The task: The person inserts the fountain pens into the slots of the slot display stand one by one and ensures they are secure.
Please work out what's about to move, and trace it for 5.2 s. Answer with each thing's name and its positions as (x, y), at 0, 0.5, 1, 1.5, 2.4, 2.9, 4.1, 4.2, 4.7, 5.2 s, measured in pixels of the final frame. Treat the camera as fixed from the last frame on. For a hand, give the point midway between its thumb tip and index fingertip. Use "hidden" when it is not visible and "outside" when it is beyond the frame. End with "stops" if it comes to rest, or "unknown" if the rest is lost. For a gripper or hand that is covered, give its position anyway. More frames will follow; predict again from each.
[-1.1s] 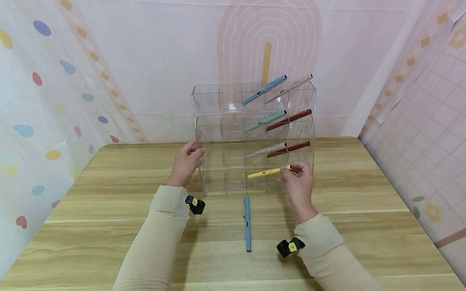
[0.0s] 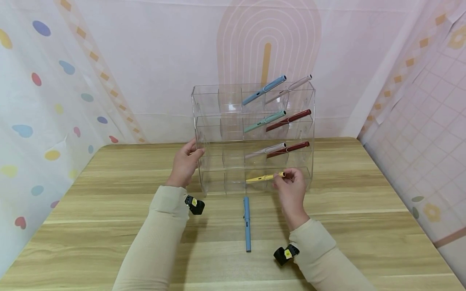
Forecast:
blue fountain pen: (248, 224) (248, 224) (248, 224) (248, 224) (248, 224) (248, 224) (252, 226) (253, 227) (259, 226) (274, 220)
right hand: (267, 173) (267, 175) (267, 186) (254, 196) (237, 198) (233, 201) (235, 202) (236, 201) (245, 198) (263, 192)

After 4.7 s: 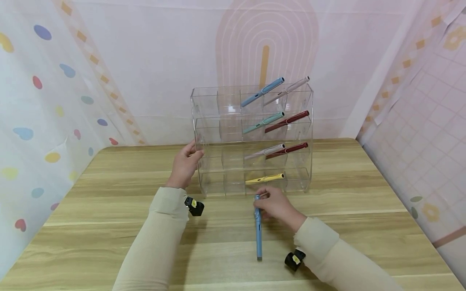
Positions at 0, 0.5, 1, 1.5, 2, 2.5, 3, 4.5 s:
blue fountain pen: (258, 227) (273, 220) (286, 207) (302, 185) (308, 172) (303, 170) (294, 173) (286, 178)
right hand: (244, 199) (263, 193) (283, 180) (304, 167) (315, 161) (309, 162) (300, 167) (288, 173)

